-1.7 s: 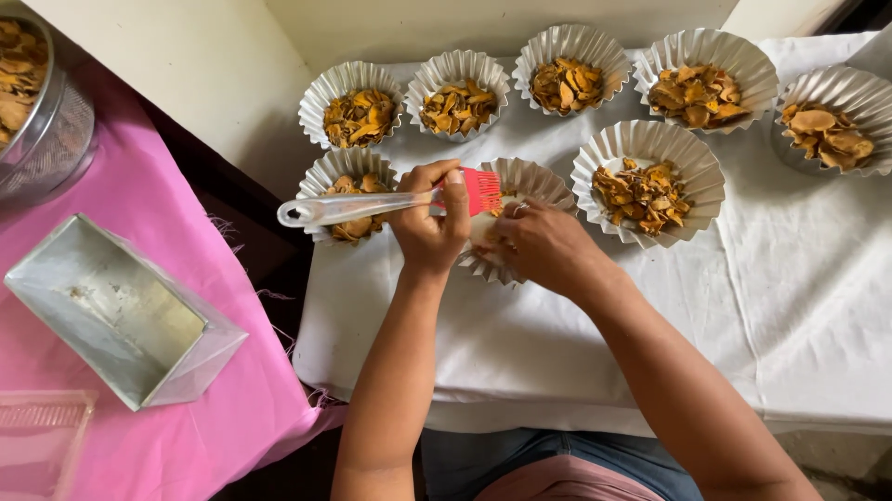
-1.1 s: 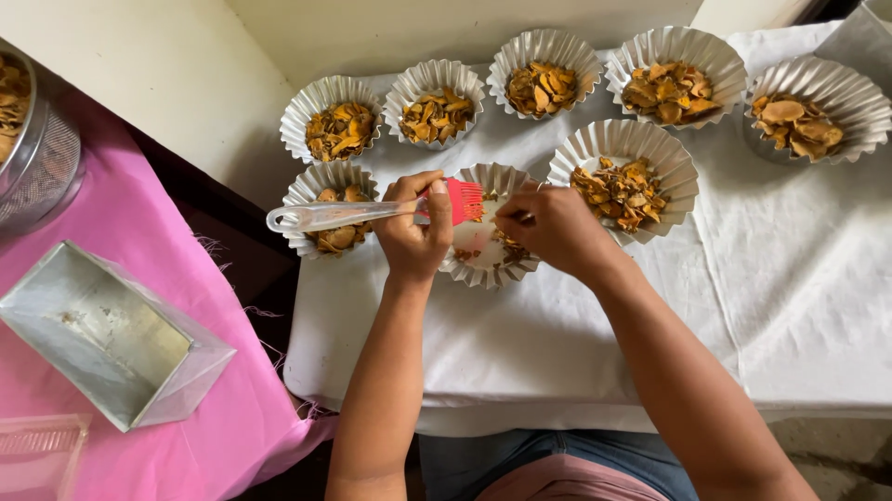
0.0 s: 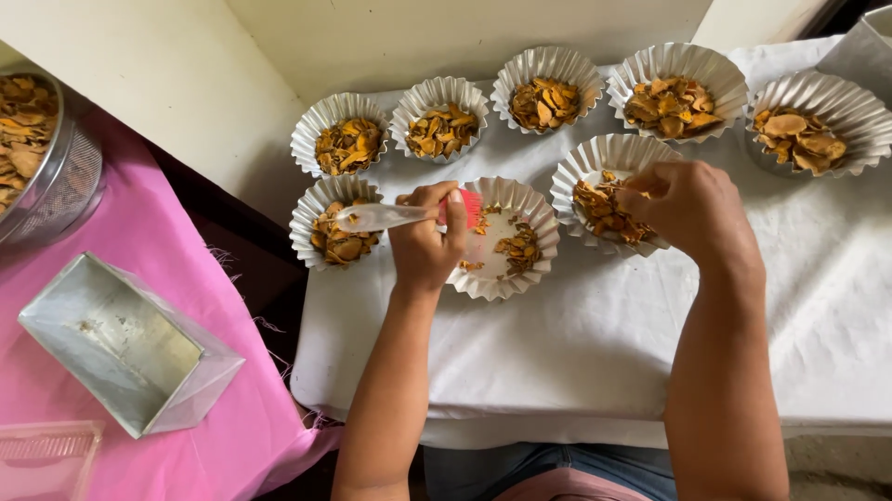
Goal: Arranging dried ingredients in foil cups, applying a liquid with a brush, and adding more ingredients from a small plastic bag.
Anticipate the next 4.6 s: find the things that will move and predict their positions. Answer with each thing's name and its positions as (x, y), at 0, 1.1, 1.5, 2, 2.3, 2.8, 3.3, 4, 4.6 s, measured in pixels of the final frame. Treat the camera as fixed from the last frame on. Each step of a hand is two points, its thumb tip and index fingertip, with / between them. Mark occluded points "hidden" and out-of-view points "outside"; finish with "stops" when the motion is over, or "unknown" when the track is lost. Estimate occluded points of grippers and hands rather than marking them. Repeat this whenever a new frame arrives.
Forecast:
red silicone brush with clear handle: (411, 214) (425, 204) (420, 202) (378, 214) (390, 210) (380, 218) (390, 211) (372, 213) (375, 212)
left hand: (456, 196)/(458, 184) (467, 205)/(470, 205) (464, 202)/(469, 205) (436, 192)/(446, 188) (453, 200)/(461, 202) (440, 199)/(447, 196) (447, 194)/(454, 193) (428, 190)/(436, 185) (434, 190)/(440, 188)
right hand: (630, 199)/(631, 195) (508, 259)/(519, 243) (507, 254)/(506, 252) (503, 225)/(499, 215) (508, 201)/(506, 195) (527, 183)/(525, 174) (618, 187)/(625, 183) (496, 256)/(503, 239) (512, 255)/(505, 247)

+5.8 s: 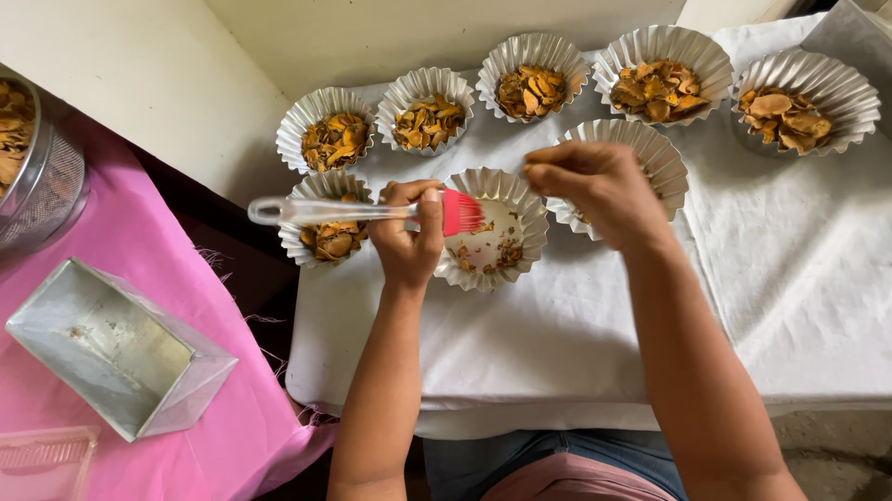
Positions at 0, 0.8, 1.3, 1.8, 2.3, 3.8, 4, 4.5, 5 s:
red silicone brush with clear handle: (367, 212) (409, 192) (438, 200) (392, 181) (383, 182) (384, 189) (379, 194) (361, 220) (443, 205)
left hand: (430, 191)/(439, 189) (471, 212)/(477, 208) (485, 219)/(486, 215) (453, 201)/(456, 202) (438, 193)/(439, 198) (436, 185)/(438, 183) (435, 184)/(439, 180) (420, 188)/(428, 180) (497, 212)/(496, 198)
right hand: (532, 175)/(531, 160) (615, 170)/(621, 164) (589, 163)/(597, 157) (582, 161)/(587, 154) (507, 200)/(510, 189) (494, 230)/(490, 225) (485, 225)/(483, 215) (486, 186)/(484, 178) (624, 175)/(617, 171)

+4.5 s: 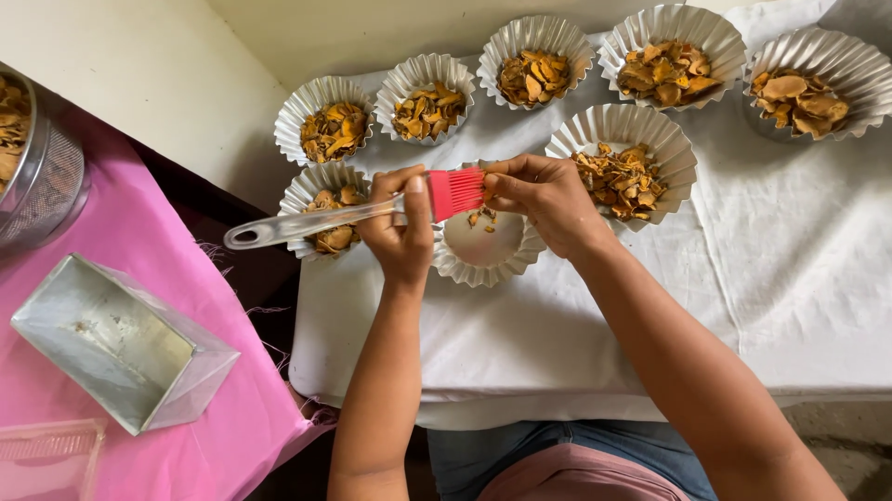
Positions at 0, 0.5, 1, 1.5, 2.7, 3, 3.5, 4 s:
red silicone brush with clear handle: (357, 214) (441, 198) (428, 186) (356, 183) (343, 192) (373, 205) (362, 195) (386, 189)
left hand: (416, 181)/(424, 172) (495, 204)/(495, 190) (468, 195)/(467, 198) (424, 174)/(430, 175) (402, 167)/(406, 166) (437, 186)/(447, 177) (430, 178)/(438, 174) (447, 185)/(452, 175)
right hand: (485, 178)/(483, 169) (627, 164)/(619, 160) (634, 151)/(617, 142) (522, 182)/(521, 169) (486, 220)/(491, 217) (515, 190)/(514, 183) (538, 184)/(541, 170) (668, 162)/(646, 150)

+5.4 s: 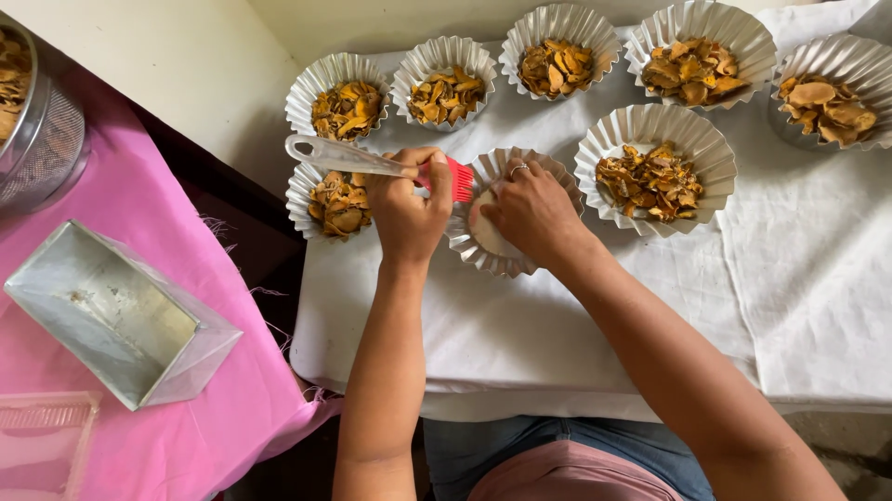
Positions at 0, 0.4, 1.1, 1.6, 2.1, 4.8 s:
red silicone brush with clear handle: (379, 164) (383, 164) (384, 178) (375, 173) (365, 187) (365, 147)
left hand: (436, 155)/(441, 157) (438, 156)/(443, 156) (447, 157)/(456, 154) (444, 151)/(448, 141) (437, 144)/(438, 131) (613, 206)/(608, 200)
right hand: (484, 207)/(499, 193) (499, 206)/(497, 210) (507, 168)/(507, 156) (676, 159)/(650, 139) (538, 286)/(548, 247) unknown

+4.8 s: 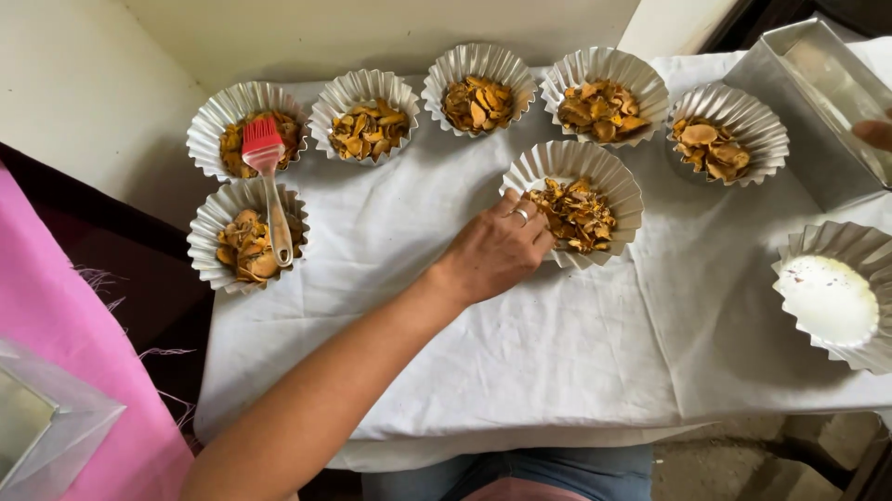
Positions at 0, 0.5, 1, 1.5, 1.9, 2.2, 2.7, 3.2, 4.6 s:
large fluted foil cup of small dried pieces: (571, 205) (449, 232) (450, 211) (450, 211) (457, 213) (466, 252) (497, 242) stops
small clear plastic bag: hidden (799, 88) (511, 257) (500, 244) (598, 175) (568, 211) (552, 229) (561, 205) (547, 223)
left hand: (540, 242)/(535, 236) (430, 282)/(432, 283) (506, 292)/(498, 298) (503, 298)/(492, 246) (482, 294)/(466, 261) (492, 322)/(482, 315) (478, 280)/(479, 258) (495, 244)/(501, 229) (508, 238)/(519, 197)

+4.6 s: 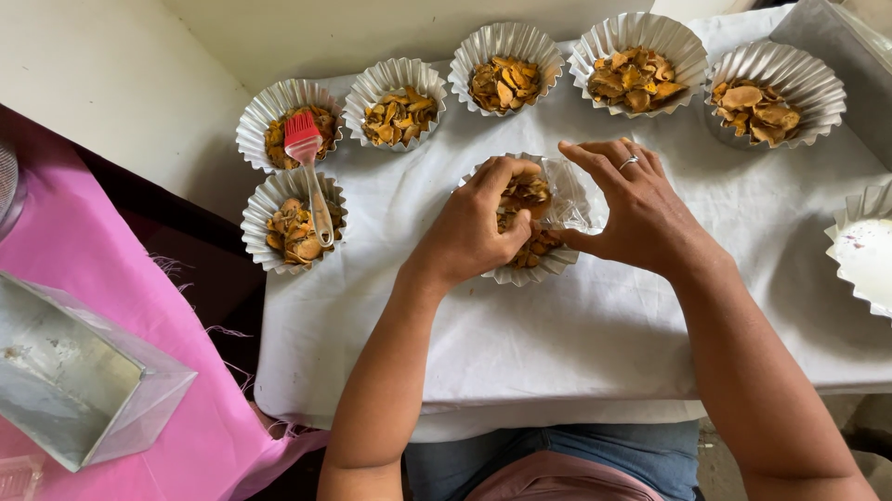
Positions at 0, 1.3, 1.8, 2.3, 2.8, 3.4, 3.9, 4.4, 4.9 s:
small clear plastic bag: (569, 198) (629, 135) (624, 136) (618, 163) (604, 178) (574, 193) (570, 198) (569, 202) (564, 196)
left hand: (528, 212)/(537, 170) (527, 211)/(526, 194) (545, 250)/(540, 185) (520, 249)/(523, 200) (513, 227)/(515, 210) (525, 191)/(518, 178) (538, 211)/(540, 179) (526, 178)/(530, 166) (561, 210)/(550, 178)
right hand: (567, 238)/(562, 148) (601, 177)/(652, 104) (600, 177)/(649, 97) (595, 205)/(615, 116) (585, 217)/(591, 132) (558, 227)/(570, 145) (550, 230)/(565, 143) (550, 232)/(563, 146) (548, 224)/(565, 133)

